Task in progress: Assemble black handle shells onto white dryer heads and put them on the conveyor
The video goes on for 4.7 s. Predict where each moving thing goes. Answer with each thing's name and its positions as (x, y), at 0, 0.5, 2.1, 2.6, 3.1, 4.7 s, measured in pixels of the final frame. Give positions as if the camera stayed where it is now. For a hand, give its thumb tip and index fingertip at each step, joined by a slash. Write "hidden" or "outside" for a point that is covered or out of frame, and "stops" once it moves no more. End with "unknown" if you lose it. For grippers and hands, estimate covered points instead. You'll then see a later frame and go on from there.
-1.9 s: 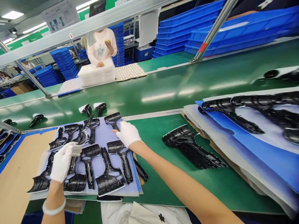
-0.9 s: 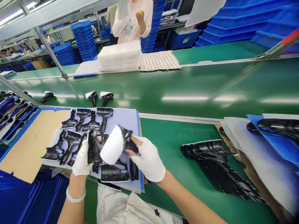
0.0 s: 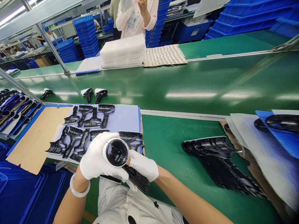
black and white dryer shell half: (117, 162) (129, 159) (140, 160) (140, 161) (143, 162) (118, 153)
black and white dryer shell half: (124, 156) (133, 150) (135, 148) (138, 150) (141, 150) (123, 149)
left hand: (130, 178)/(120, 136) (119, 155)/(106, 130) (133, 167)/(112, 132) (127, 152)/(111, 130) (136, 166)/(116, 132) (99, 128)/(111, 130)
right hand: (116, 160)/(119, 167) (139, 154)/(127, 169) unknown

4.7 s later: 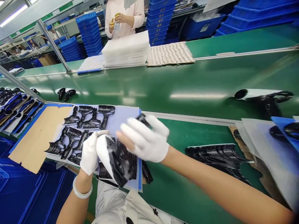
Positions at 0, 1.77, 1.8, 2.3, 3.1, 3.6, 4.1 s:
black and white dryer shell half: (112, 162) (120, 99) stops
black and white dryer shell half: (118, 157) (120, 96) stops
black and white dryer shell half: (92, 122) (85, 137) (87, 139) (89, 148) (102, 159) (108, 156) (104, 157)
black and white dryer shell half: (107, 112) (104, 133) (103, 136) (102, 144) (111, 153) (116, 148) (111, 148)
left hand: (95, 132)/(108, 133) (80, 134)/(89, 131) (80, 134)/(89, 131) (88, 143)/(101, 133) (111, 166)/(100, 133) (106, 158)/(94, 133) (94, 160)/(92, 136)
right hand: (122, 130)/(114, 128) (116, 136)/(109, 128) (117, 139)/(109, 132) (115, 143)/(104, 142) (114, 155)/(112, 171) (126, 147)/(110, 167) (111, 179)/(114, 181)

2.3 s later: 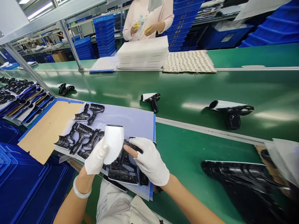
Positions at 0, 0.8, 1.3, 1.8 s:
black and white dryer shell half: (108, 147) (121, 161) (129, 158) (129, 159)
black and white dryer shell half: (117, 144) (127, 155) (134, 151) (132, 151)
left hand: (109, 142)/(117, 133) (132, 169)/(119, 133) (125, 160)/(111, 132) (116, 160)/(112, 135)
right hand: (131, 146)/(121, 143) (129, 158)/(127, 174) (147, 152)/(128, 170) (137, 184)/(135, 185)

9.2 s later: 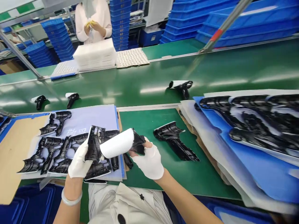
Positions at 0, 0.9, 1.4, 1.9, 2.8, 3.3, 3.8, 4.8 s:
black and white dryer shell half: hidden (98, 164) (106, 156) (104, 154) (107, 153) (107, 156) stops
black and white dryer shell half: (122, 143) (104, 157) (110, 147) (106, 145) (108, 143) (109, 145) stops
right hand: (131, 145)/(131, 137) (99, 155)/(106, 164) (115, 149)/(108, 168) (108, 182)/(107, 176) (104, 173)/(114, 172) (100, 164)/(108, 165) (106, 134)/(111, 144) (107, 134)/(104, 136)

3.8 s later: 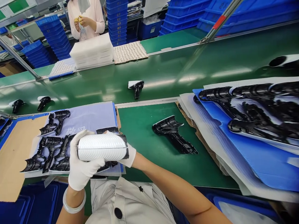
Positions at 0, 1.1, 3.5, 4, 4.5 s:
black and white dryer shell half: (102, 154) (101, 153) (65, 98) stops
black and white dryer shell half: (104, 143) (104, 143) (64, 96) stops
black and white dryer shell half: (48, 127) (48, 127) (47, 124) (28, 141) (48, 141)
black and white dryer shell half: (62, 117) (62, 117) (62, 117) (61, 115) (60, 123)
left hand: (103, 157)/(85, 131) (99, 151)/(86, 127) (45, 131)/(47, 132) (20, 145)/(16, 143) (37, 140)/(44, 138)
right hand: (103, 131)/(109, 141) (105, 132)/(102, 133) (98, 87)/(100, 91) (58, 118)/(62, 119) (68, 126)/(61, 118)

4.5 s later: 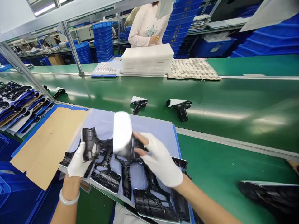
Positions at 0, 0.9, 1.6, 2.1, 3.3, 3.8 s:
black and white dryer shell half: (91, 144) (107, 173) (165, 203) outside outside hidden
black and white dryer shell half: (124, 136) (115, 160) (160, 185) (205, 200) outside outside
left hand: (83, 140)/(88, 139) (114, 162)/(120, 154) (172, 207)/(152, 159) (173, 203)/(154, 163) outside/(243, 211) unknown
right hand: (135, 144)/(129, 131) (132, 164)/(119, 150) (152, 181)/(136, 207) outside outside unknown

